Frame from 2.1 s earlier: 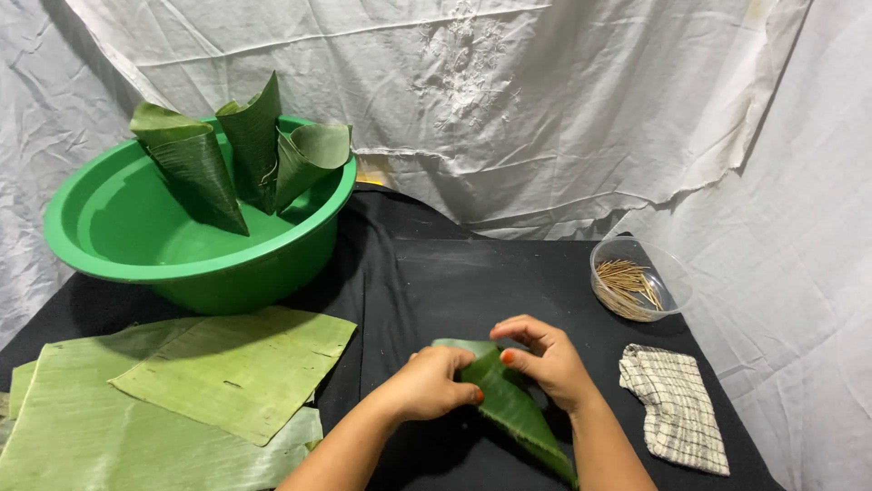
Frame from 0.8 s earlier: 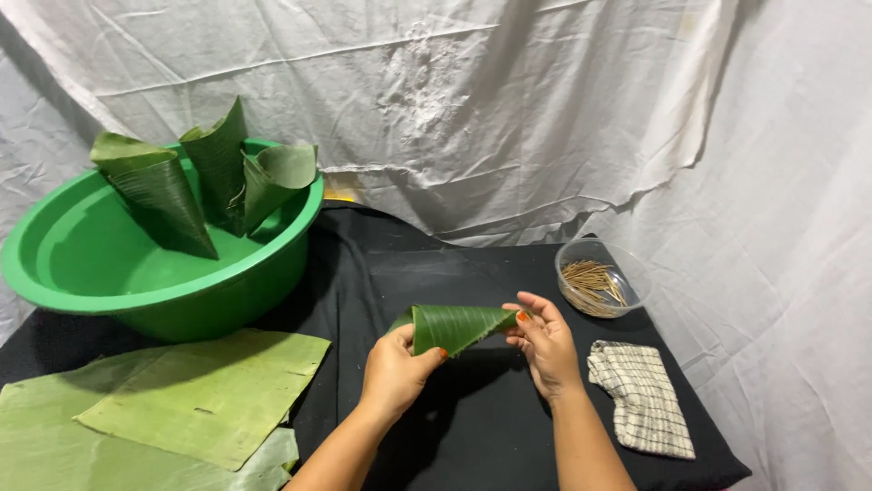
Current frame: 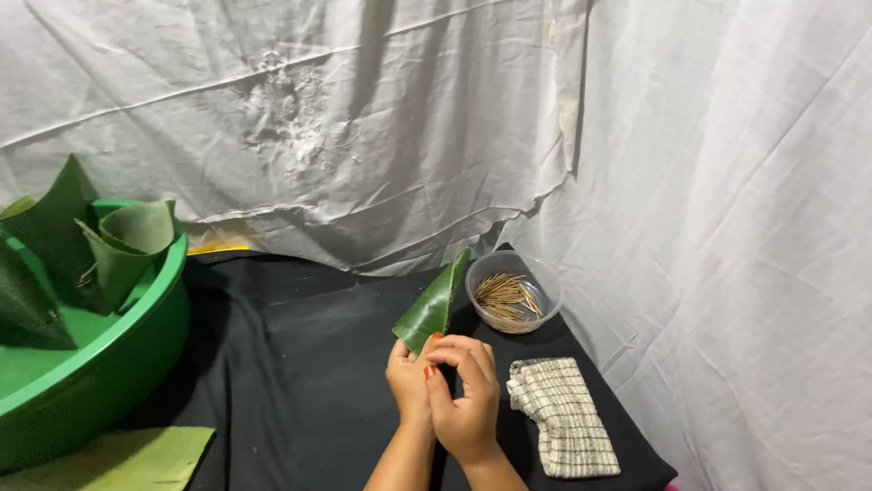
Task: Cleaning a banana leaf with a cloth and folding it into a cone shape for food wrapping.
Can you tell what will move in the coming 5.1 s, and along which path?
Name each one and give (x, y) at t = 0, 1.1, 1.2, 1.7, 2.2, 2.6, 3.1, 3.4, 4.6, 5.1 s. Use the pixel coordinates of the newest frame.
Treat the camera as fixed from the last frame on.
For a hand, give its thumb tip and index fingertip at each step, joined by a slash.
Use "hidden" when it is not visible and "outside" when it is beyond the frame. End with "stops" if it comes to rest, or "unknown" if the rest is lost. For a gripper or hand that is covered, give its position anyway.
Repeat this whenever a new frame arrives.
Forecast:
right hand: (435, 368)/(430, 359) (517, 306)/(515, 313) (516, 299)/(518, 309) (527, 293)/(508, 281) (518, 301)/(505, 306) (519, 286)/(494, 287) (512, 291)/(503, 298) (511, 292)/(505, 302) (505, 294)/(496, 297) (500, 301)/(497, 307)

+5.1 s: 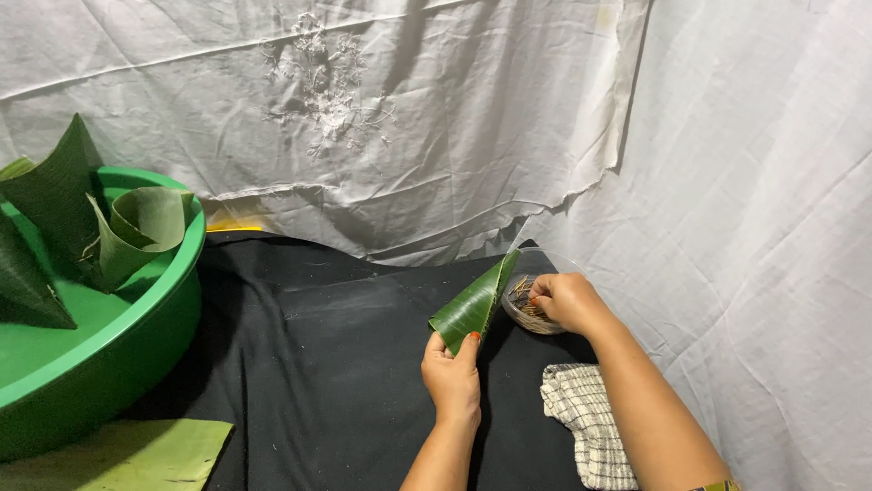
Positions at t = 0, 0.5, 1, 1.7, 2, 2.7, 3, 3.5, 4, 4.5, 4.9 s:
rolled banana leaf cone: (471, 304) (472, 305) (471, 304) (471, 306) (473, 303) (478, 303) (480, 305) (474, 302) (487, 305) (507, 312) (483, 291)
wooden toothpick: hidden hidden (485, 326) (480, 327) (478, 327) (479, 330) (476, 331) (480, 330) (486, 334) (495, 343) hidden
left hand: (472, 333)/(465, 321) (472, 333)/(466, 323) (471, 332)/(467, 325) (471, 335)/(466, 328) (461, 331)/(460, 323) (465, 329)/(465, 320) (468, 331)/(468, 320) (474, 332)/(464, 319) (486, 338)/(466, 313) (486, 342)/(464, 308) (456, 327)/(454, 314)
right hand: (539, 300)/(536, 306) (511, 309)/(508, 286) (497, 331)/(495, 333) (484, 333)/(482, 335) (488, 328)/(486, 327) (491, 331)/(484, 329) (489, 332)/(481, 330) (491, 330)/(506, 332) (523, 310)/(540, 289) (547, 294)/(547, 285) (509, 322)/(524, 309)

